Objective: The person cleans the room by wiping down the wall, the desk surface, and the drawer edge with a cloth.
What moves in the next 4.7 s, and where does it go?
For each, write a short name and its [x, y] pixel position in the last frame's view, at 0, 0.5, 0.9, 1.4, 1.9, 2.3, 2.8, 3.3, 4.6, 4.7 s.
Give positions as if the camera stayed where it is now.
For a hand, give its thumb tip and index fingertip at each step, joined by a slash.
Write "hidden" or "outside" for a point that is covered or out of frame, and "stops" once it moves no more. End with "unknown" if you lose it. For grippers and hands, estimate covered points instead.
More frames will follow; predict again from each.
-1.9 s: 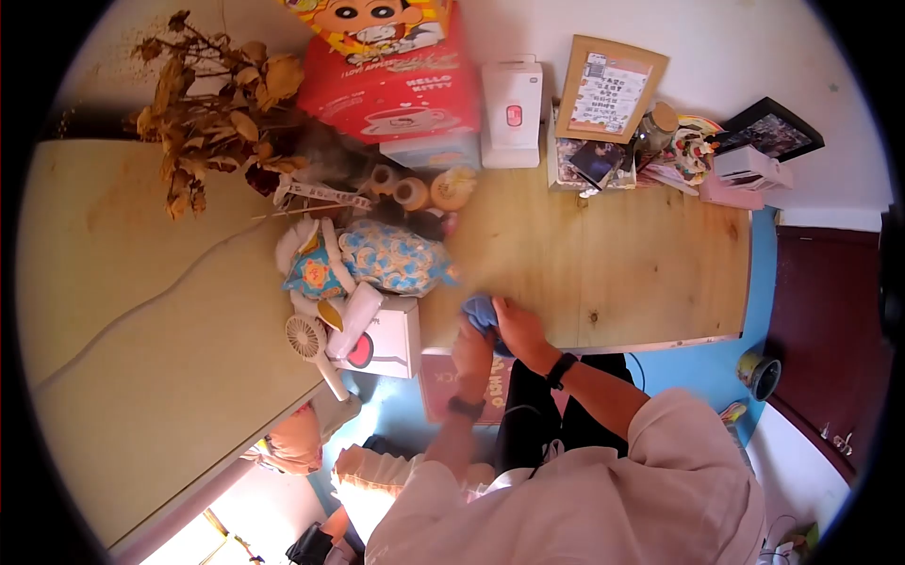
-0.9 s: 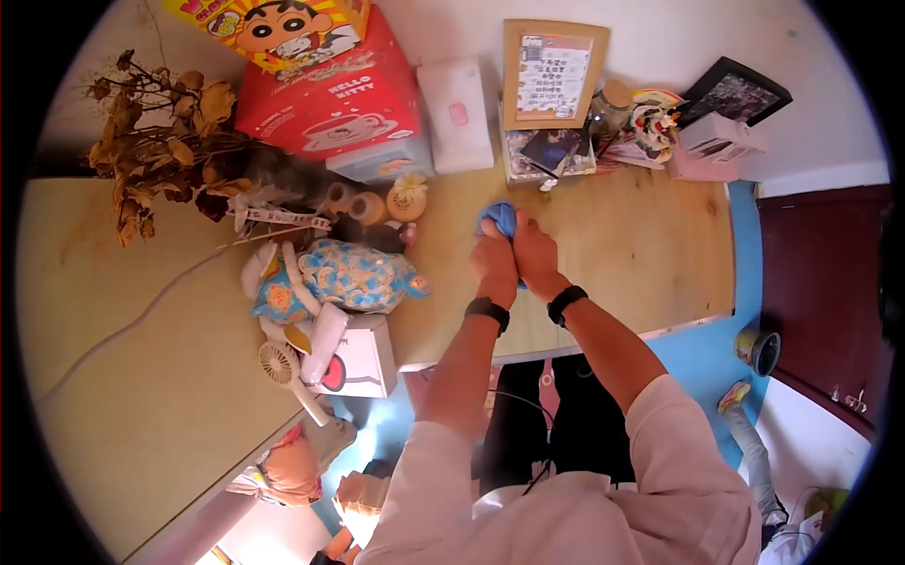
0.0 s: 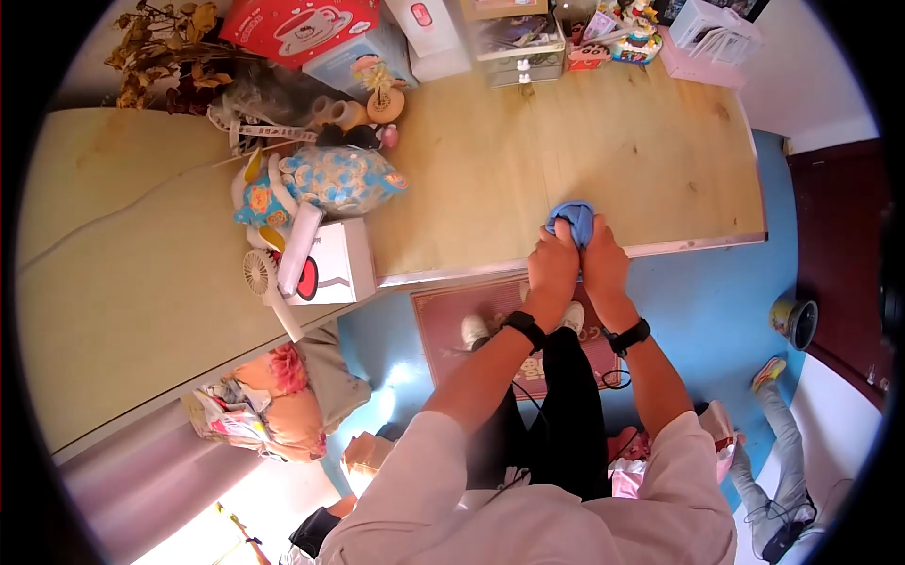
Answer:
blue cloth: [573, 222] [430, 251] [441, 269] [458, 286] [379, 280] [441, 275] [350, 287] [439, 261] [398, 265] [396, 264]
left hand: [561, 245]/[554, 233] [429, 273]/[418, 262] [432, 283]/[423, 267] [435, 290]/[430, 289] [385, 278]/[368, 277] [434, 281]/[423, 272] [357, 282]/[345, 279] [427, 265]/[426, 259] [399, 268]/[396, 264] [398, 268]/[395, 264]
right hand: [587, 238]/[596, 230] [450, 263]/[451, 253] [445, 276]/[448, 255] [458, 275]/[469, 268] [392, 278]/[387, 276] [442, 273]/[450, 275] [366, 283]/[357, 279] [440, 258]/[450, 252] [411, 264]/[410, 260] [408, 265]/[407, 260]

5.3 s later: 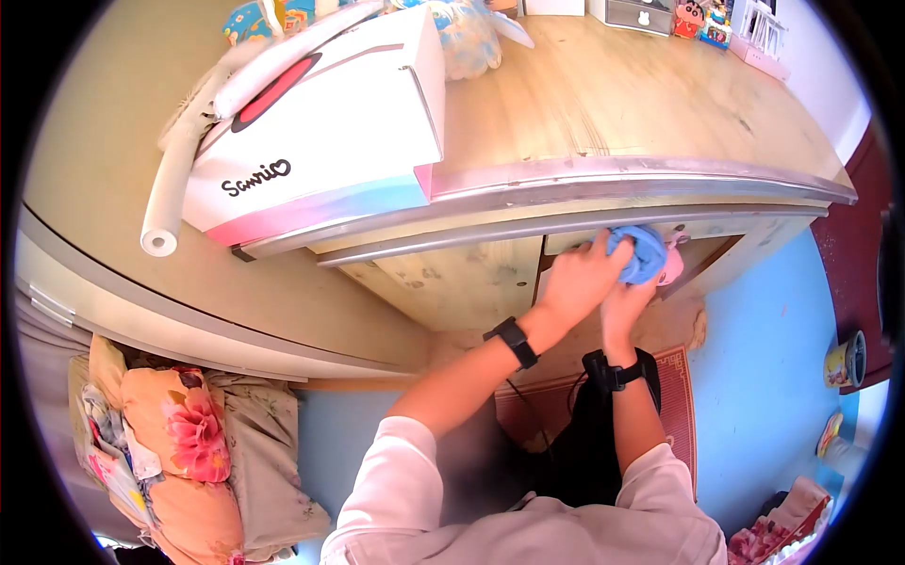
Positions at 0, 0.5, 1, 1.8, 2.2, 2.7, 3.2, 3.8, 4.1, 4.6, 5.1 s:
blue cloth: [639, 253] [615, 269] [584, 204] hidden hidden hidden hidden hidden hidden hidden hidden
left hand: [608, 263]/[620, 239] [578, 298]/[591, 251] [564, 236]/[542, 181] unknown
right hand: [615, 253]/[635, 237] [595, 271]/[631, 250] [600, 218]/[608, 153] unknown

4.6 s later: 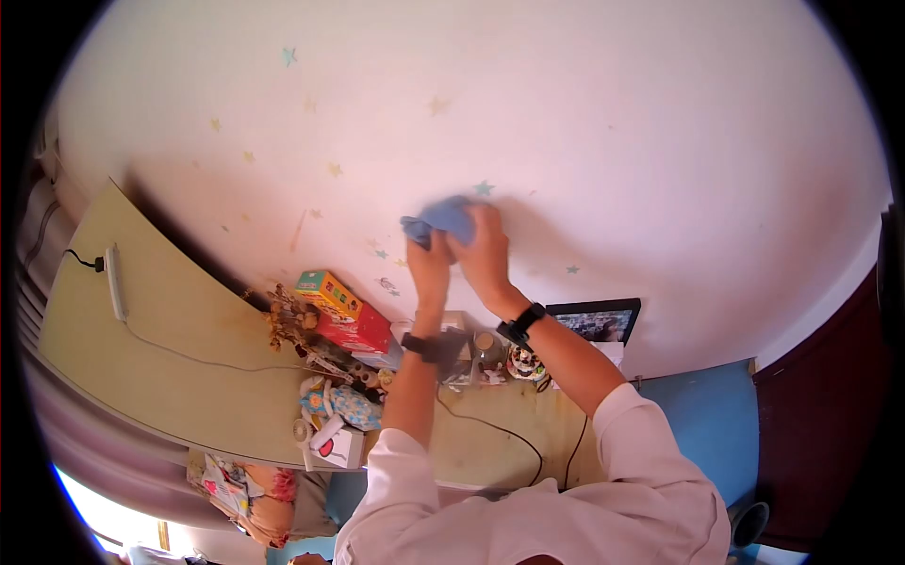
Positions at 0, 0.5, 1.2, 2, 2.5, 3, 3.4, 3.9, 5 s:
blue cloth: [440, 220] [540, 177] [571, 218] [626, 216] [522, 201] [556, 251] [617, 204] [579, 391] [444, 464]
left hand: [437, 225]/[435, 220] [535, 179]/[521, 177] [570, 218]/[550, 217] [624, 216]/[602, 216] [525, 204]/[507, 205] [557, 253]/[539, 250] [615, 205]/[593, 206] [575, 394]/[569, 385] [434, 477]/[431, 456]
right hand: [454, 230]/[466, 211] [547, 190]/[565, 171] [580, 229]/[593, 213] [630, 224]/[644, 219] [535, 218]/[554, 199] [565, 258]/[578, 246] [622, 210]/[639, 207] [582, 393]/[593, 383] [447, 471]/[442, 458]

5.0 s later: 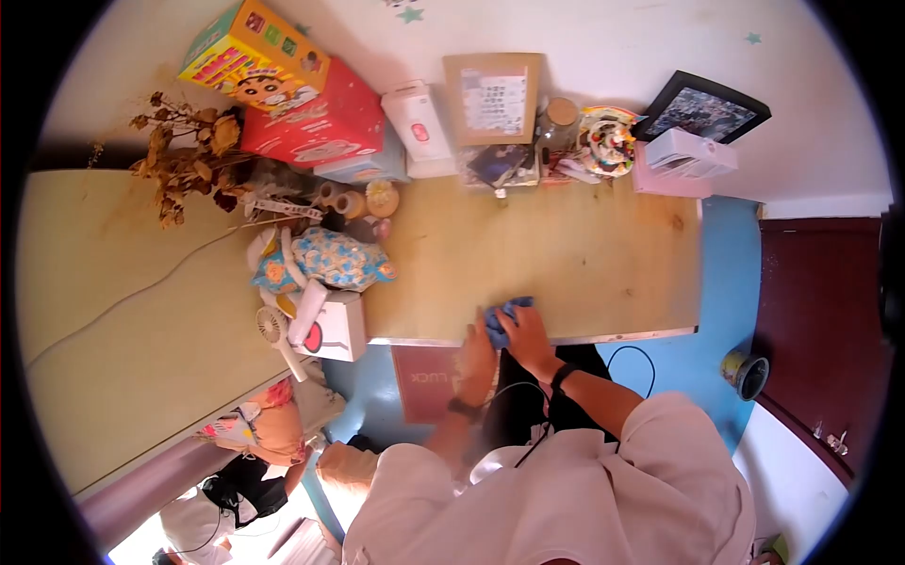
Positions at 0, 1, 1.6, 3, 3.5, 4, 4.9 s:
blue cloth: [502, 321] [498, 327] [486, 250] [673, 238] [680, 327] [688, 328] [515, 332]
left hand: [487, 343]/[476, 310] [483, 345]/[480, 314] [477, 259]/[466, 231] [660, 242]/[668, 215] [671, 329]/[679, 306] [672, 332]/[681, 309] [502, 344]/[499, 314]
right hand: [510, 331]/[501, 313] [502, 335]/[500, 314] [486, 261]/[493, 236] [670, 247]/[680, 225] [673, 336]/[686, 314] [682, 333]/[695, 312] [523, 336]/[522, 325]

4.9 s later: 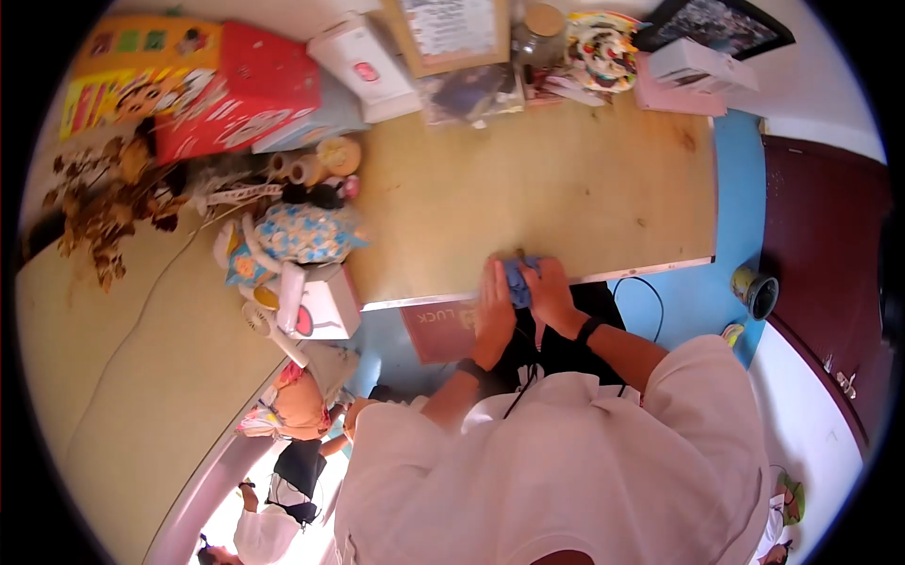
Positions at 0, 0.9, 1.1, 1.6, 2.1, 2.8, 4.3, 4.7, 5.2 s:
blue cloth: [518, 280] [740, 298] [816, 307] hidden hidden hidden hidden hidden hidden
left hand: [505, 294]/[497, 261] [742, 313]/[755, 276] [808, 312]/[821, 288] unknown
right hand: [528, 283]/[525, 270] [732, 305]/[747, 272] [814, 313]/[828, 284] unknown

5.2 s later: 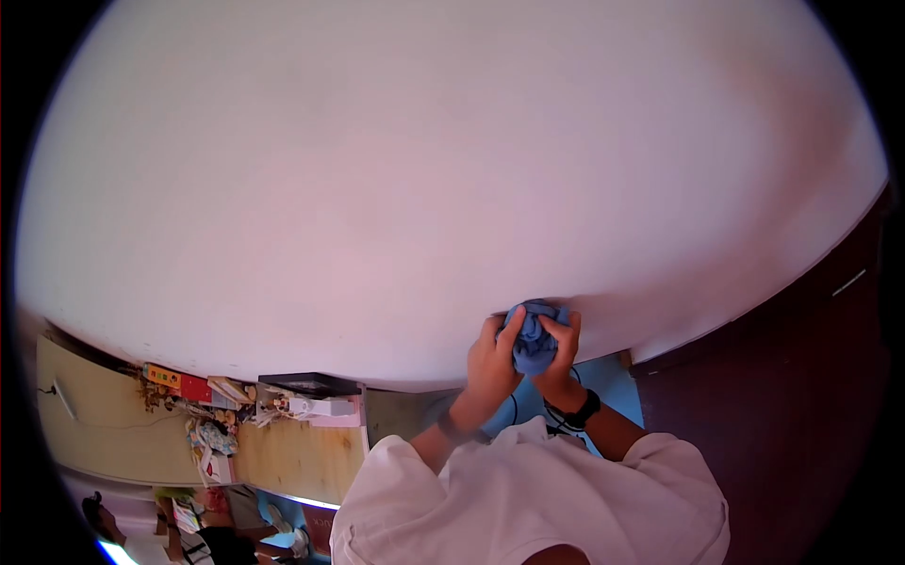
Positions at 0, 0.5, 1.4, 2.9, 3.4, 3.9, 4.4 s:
blue cloth: [534, 335] [395, 353] [324, 375] [398, 507] [344, 502] [370, 487] [343, 493]
left hand: [527, 348]/[522, 307] [404, 362]/[368, 325] [337, 379]/[307, 355] [398, 514]/[392, 496] [347, 510]/[342, 493] [368, 492]/[367, 477] [341, 502]/[338, 488]
right hand: [513, 342]/[545, 318] [386, 357]/[390, 337] [323, 377]/[315, 366] [397, 510]/[402, 498] [346, 509]/[344, 497] [369, 494]/[371, 485] [347, 501]/[345, 491]

